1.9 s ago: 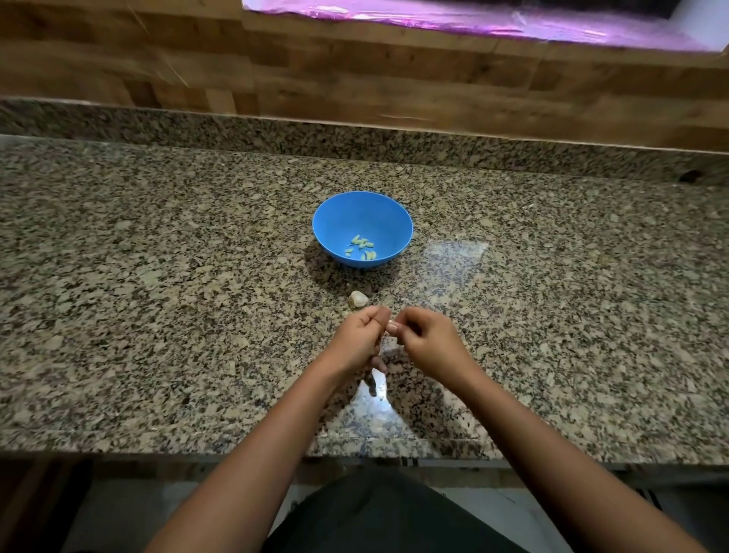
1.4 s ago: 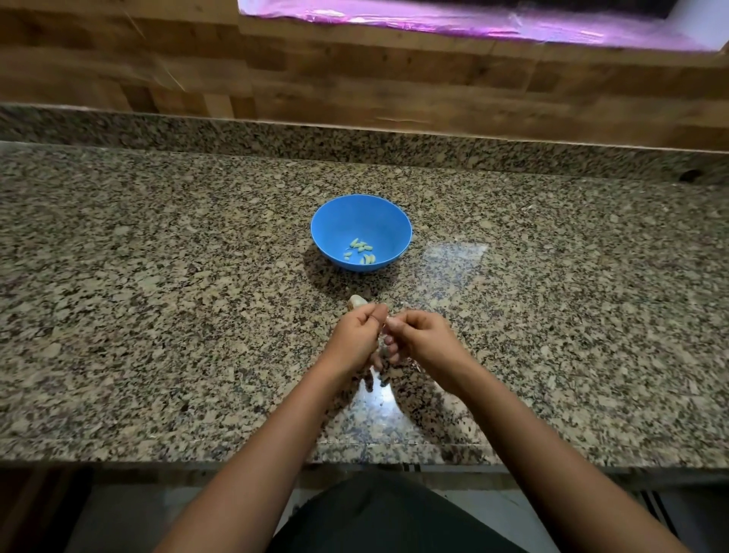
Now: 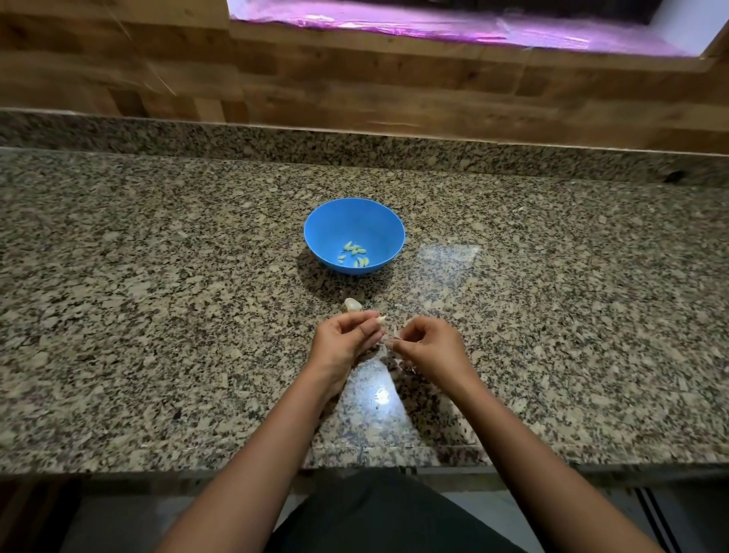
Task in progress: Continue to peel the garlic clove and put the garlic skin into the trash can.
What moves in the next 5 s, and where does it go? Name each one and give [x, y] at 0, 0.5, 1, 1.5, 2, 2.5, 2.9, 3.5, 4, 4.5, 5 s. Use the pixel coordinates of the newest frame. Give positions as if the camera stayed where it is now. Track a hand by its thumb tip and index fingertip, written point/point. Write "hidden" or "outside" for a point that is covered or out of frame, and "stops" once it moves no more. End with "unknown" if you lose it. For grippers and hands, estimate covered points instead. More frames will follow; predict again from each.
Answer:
small garlic clove: [380, 320] [386, 322] [386, 323] [390, 323] [378, 318] [382, 314] [384, 315] [391, 319] [396, 320] [405, 315] [418, 310]
left hand: [376, 324]/[379, 316] [380, 320]/[386, 312] [380, 321]/[382, 312] [380, 320]/[388, 316] [372, 321]/[374, 310] [380, 315]/[374, 308] [376, 314]/[375, 302] [393, 318]/[387, 309] [394, 318]/[381, 315] [386, 322]/[386, 319] [371, 324]/[377, 313]
right hand: [387, 340]/[396, 345] [388, 326]/[387, 331] [389, 328]/[392, 326] [395, 326]/[387, 330] [398, 336]/[395, 328] [384, 320]/[382, 321] [387, 321]/[381, 317] [390, 318]/[388, 315] [395, 320]/[394, 313] [402, 320]/[400, 311] [421, 308]/[418, 310]

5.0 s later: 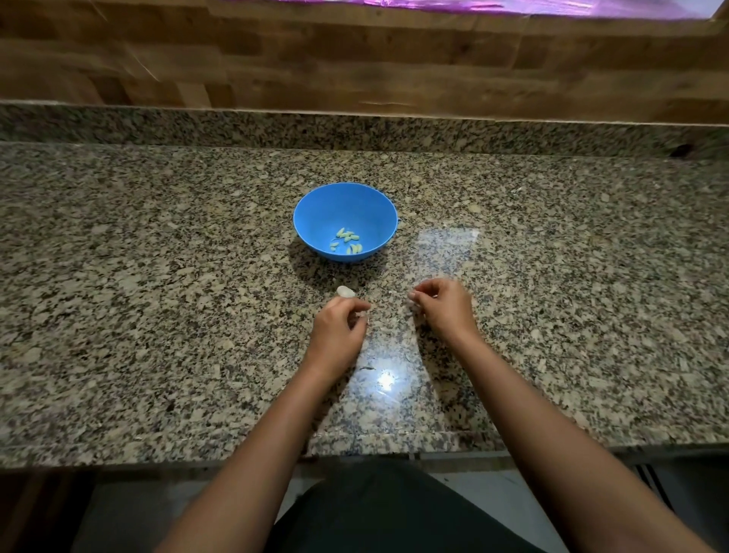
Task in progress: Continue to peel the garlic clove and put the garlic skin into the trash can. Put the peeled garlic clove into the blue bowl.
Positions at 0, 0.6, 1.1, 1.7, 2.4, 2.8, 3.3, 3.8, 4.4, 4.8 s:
small garlic clove: [412, 296] [414, 296] [414, 296] hidden hidden hidden hidden hidden [404, 285] [398, 268]
papery garlic skin scraps: hidden hidden [272, 350] outside outside hidden hidden hidden hidden hidden
left hand: [364, 312]/[369, 300] [365, 326]/[368, 319] [277, 350]/[273, 343] outside outside outside outside outside [345, 280]/[355, 278] [345, 276]/[353, 273]
right hand: [415, 294]/[413, 296] [385, 332]/[379, 328] [309, 351]/[303, 349] outside outside outside outside [58, 358]/[45, 358] [407, 286]/[406, 283] [399, 265]/[395, 262]

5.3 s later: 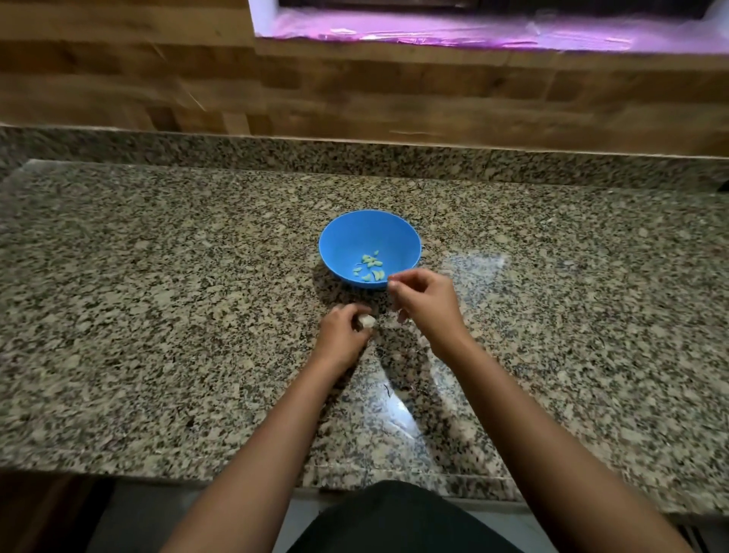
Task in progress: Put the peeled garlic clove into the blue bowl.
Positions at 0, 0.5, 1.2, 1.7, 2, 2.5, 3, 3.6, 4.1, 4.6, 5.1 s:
small garlic clove: hidden hidden hidden [397, 322] [408, 350] [402, 340] [395, 329] [395, 322] [397, 322] [400, 330] [402, 337]
partial white garlic bulb: [367, 322] [381, 311] [386, 316] [353, 324] [339, 328] stops
left hand: [371, 326]/[368, 307] [383, 317]/[383, 299] [389, 323]/[393, 305] [362, 323]/[360, 315] [383, 352]/[377, 315] [405, 369]/[393, 328] [394, 323]/[392, 325] [384, 323]/[390, 326] [394, 324]/[397, 320] [401, 366]/[397, 333] [399, 335]/[396, 348]
right hand: [394, 286]/[390, 284] [390, 312]/[384, 309] [392, 309]/[391, 315] [397, 324]/[397, 324] [411, 343]/[410, 344] [409, 362]/[411, 354] [399, 336]/[395, 329] [395, 332]/[390, 323] [400, 331]/[394, 327] [416, 359]/[409, 356] [401, 342]/[405, 332]

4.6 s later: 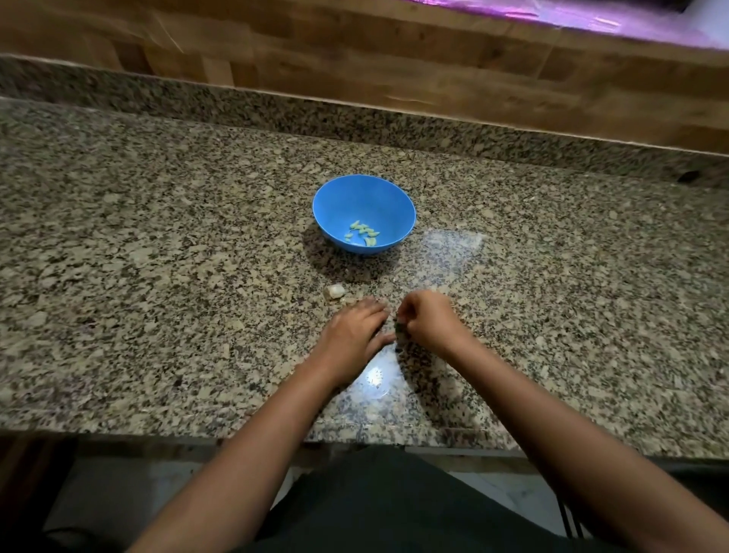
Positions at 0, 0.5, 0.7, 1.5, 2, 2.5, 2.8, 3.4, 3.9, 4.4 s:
left hand: [393, 330]/[389, 298] [394, 298]/[391, 311] [397, 280]/[398, 302] [395, 269]/[403, 291] [387, 262]/[391, 285] [395, 287]/[399, 288] [392, 293]/[398, 297] [400, 300]/[399, 296] [384, 298]/[390, 290] [388, 294]/[392, 289]
right hand: [407, 324]/[400, 320] [396, 305]/[400, 295] [396, 301]/[416, 288] [393, 290]/[393, 299] [393, 284]/[389, 294] [404, 290]/[400, 298] [403, 296]/[404, 305] [410, 298]/[414, 309] [399, 299]/[397, 299] [393, 295]/[390, 299]

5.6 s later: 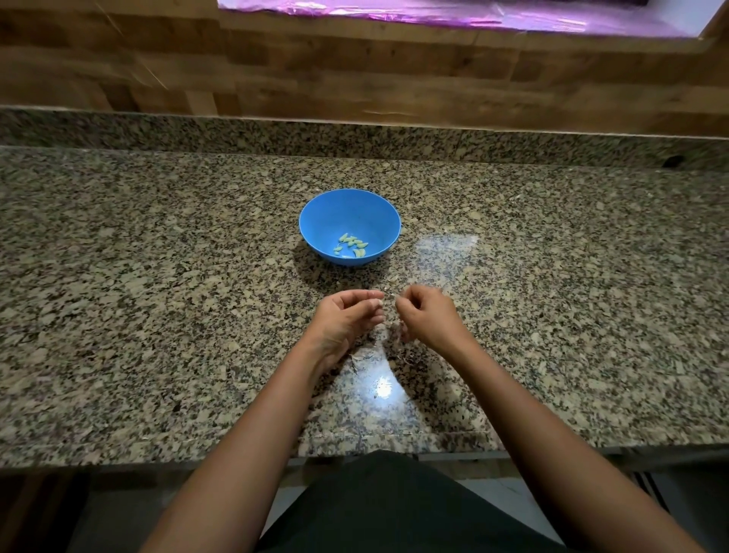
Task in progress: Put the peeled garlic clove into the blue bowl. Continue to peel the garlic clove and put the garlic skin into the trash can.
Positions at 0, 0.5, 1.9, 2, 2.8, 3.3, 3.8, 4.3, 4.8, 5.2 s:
small garlic clove: [398, 301] [409, 315] [422, 286] [422, 286] [422, 286] [422, 286] [422, 286] [422, 286] hidden hidden
papery garlic skin scraps: [391, 331] [391, 331] [391, 331] [391, 331] [391, 331] [388, 346] [323, 342] [287, 354] [66, 487] outside
left hand: [378, 304]/[382, 298] [390, 302]/[389, 296] [341, 300]/[359, 297] [343, 313]/[357, 305] [401, 379]/[351, 318] [378, 355]/[388, 330] [321, 337]/[321, 324] [289, 350]/[286, 338] [81, 468]/[70, 450] outside
right hand: [398, 298]/[399, 312] [417, 307]/[408, 319] [366, 373]/[401, 300] [356, 350]/[378, 295] [404, 323]/[403, 296] [410, 326]/[406, 304] [335, 389]/[341, 327] [335, 389]/[326, 381] [125, 454]/[109, 461] outside

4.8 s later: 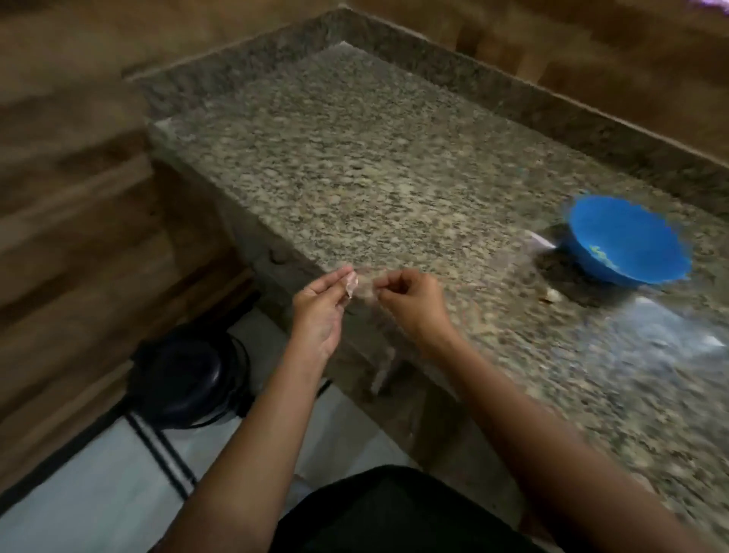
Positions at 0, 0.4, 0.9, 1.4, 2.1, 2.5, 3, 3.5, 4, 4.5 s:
partial white garlic bulb: [551, 295] hidden hidden hidden hidden hidden hidden hidden [569, 303] [629, 292]
papery garlic skin scraps: [351, 285] [115, 307] [110, 337] hidden hidden hidden hidden hidden hidden hidden
left hand: [354, 281]/[353, 267] [118, 305]/[122, 297] [111, 343]/[103, 333] [122, 326]/[151, 330] [214, 195]/[219, 193] [515, 238]/[523, 244] [632, 307]/[643, 313] [596, 279]/[601, 277] [574, 310]/[575, 295] [634, 290]/[634, 287]
right hand: [377, 292]/[375, 289] [154, 295]/[147, 289] [149, 311]/[141, 317] [131, 336]/[139, 347] [271, 197]/[268, 195] [571, 259]/[560, 254] [668, 349]/[663, 340] [680, 250]/[671, 247] [619, 308]/[615, 294] [629, 289]/[618, 292]

